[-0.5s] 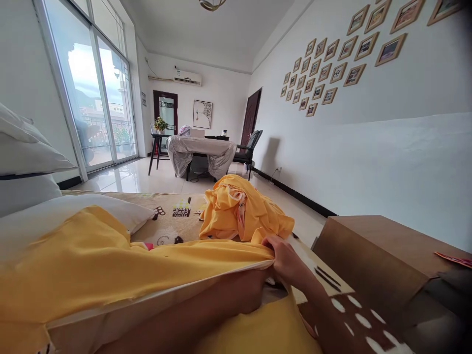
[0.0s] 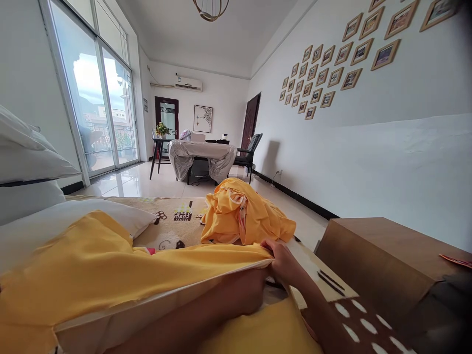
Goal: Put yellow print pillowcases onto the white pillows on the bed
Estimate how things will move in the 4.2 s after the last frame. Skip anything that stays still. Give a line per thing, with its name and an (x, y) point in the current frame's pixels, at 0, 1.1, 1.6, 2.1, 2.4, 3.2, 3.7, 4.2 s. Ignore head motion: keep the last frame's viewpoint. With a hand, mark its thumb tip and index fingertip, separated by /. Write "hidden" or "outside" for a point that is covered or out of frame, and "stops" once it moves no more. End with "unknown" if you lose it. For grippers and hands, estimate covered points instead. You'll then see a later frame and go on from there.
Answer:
pillow in yellow rabbit-print pillowcase: (155, 288) (160, 284) (164, 283) (161, 286) stops
left hand: (265, 287)/(278, 267) (271, 292)/(276, 279) (271, 291)/(279, 281) (269, 287)/(277, 273) (267, 285)/(275, 273) (269, 291)/(278, 272) (270, 289)/(277, 269) (266, 291)/(278, 275)

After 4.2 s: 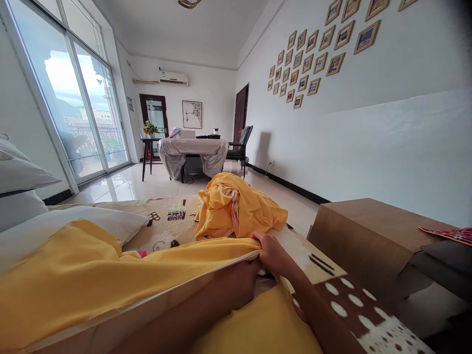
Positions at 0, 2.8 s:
right hand: (260, 254)/(254, 250) (254, 262)/(251, 254)

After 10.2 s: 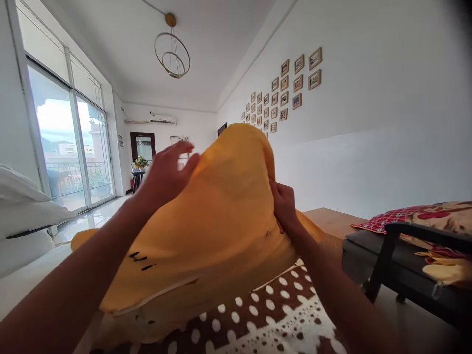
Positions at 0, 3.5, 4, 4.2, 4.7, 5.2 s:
pillow in yellow rabbit-print pillowcase: (210, 236) (233, 246) (234, 252) (233, 246) (240, 270) (235, 269)
left hand: (196, 158)/(194, 156) (155, 234)/(162, 231) (144, 220)/(141, 225) (136, 214)/(135, 217) (146, 262)/(145, 263) (182, 285)/(184, 266)
right hand: (269, 181)/(277, 199) (191, 224)/(198, 224) (229, 206)/(246, 214) (224, 201)/(243, 205) (208, 254)/(208, 248) (198, 294)/(192, 294)

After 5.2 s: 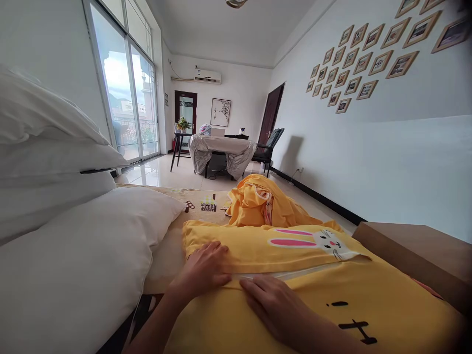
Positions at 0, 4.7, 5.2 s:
pillow in yellow rabbit-print pillowcase: (310, 290) (328, 323) (338, 331)
left hand: (227, 273)/(228, 251) (216, 232)/(222, 224) (218, 235)/(223, 226)

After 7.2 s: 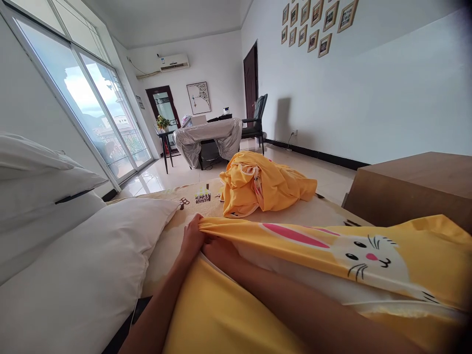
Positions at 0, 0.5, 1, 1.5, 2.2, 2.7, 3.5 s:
pillow in yellow rabbit-print pillowcase: (321, 285) (309, 286) (305, 290) (305, 290) (299, 285) (297, 284) (296, 283)
left hand: (203, 229)/(205, 227) (199, 236)/(203, 227) (196, 241)/(198, 238) (203, 238)/(201, 231) (199, 237)/(199, 233) stops
right hand: (205, 244)/(196, 241) (200, 250)/(192, 247) (201, 251)/(191, 248) (200, 250)/(192, 243) (201, 253)/(195, 250) (200, 253)/(192, 249) (202, 256)/(196, 253)

